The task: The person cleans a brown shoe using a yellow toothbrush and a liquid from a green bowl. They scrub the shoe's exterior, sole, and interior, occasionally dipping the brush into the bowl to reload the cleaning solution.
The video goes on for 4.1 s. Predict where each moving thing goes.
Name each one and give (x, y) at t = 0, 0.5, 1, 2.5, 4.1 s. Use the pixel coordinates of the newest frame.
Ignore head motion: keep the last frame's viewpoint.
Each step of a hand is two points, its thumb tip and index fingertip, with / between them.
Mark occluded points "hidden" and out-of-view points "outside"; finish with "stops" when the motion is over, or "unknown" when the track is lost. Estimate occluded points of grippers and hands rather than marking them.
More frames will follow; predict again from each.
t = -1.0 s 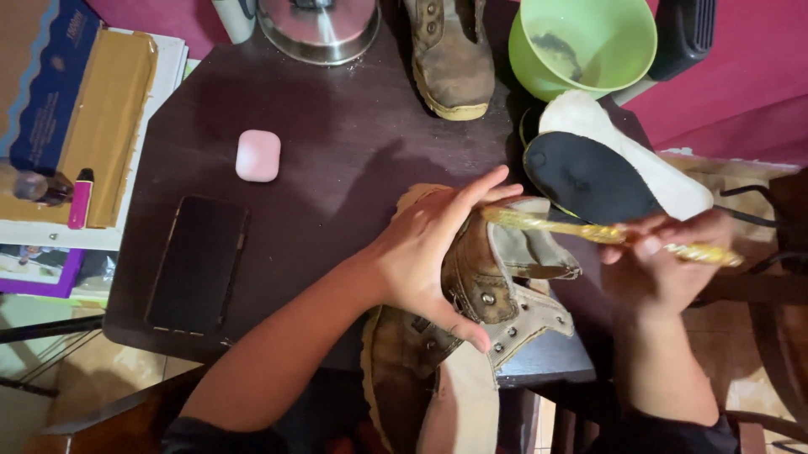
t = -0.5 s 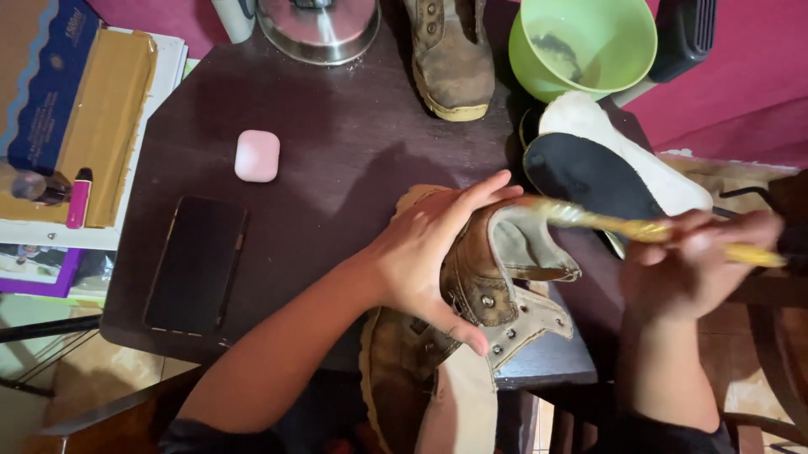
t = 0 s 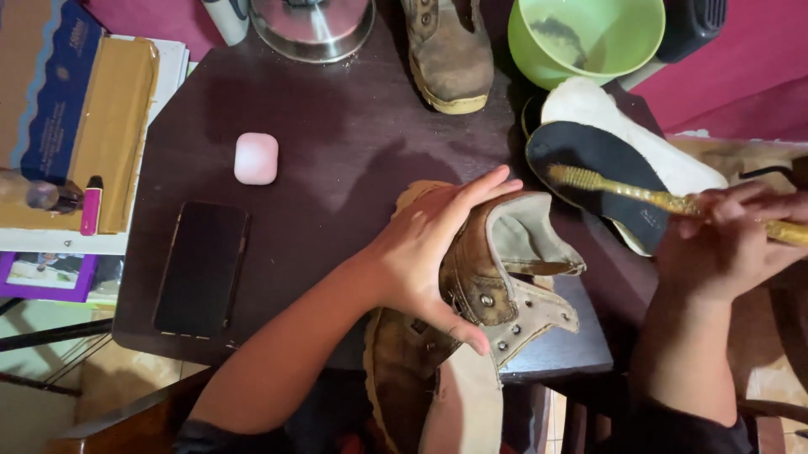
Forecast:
yellow toothbrush: (679, 204) (664, 249) (670, 241) (615, 295) (659, 265)
left hand: (484, 351)/(502, 168) (486, 350)/(511, 177) (486, 351)/(516, 182) (484, 348)/(515, 185) (441, 313)/(490, 186)
right hand: (715, 210)/(745, 215) (695, 254)/(700, 264) (714, 233)/(731, 231) (619, 266)/(633, 287) (716, 255)/(693, 272)

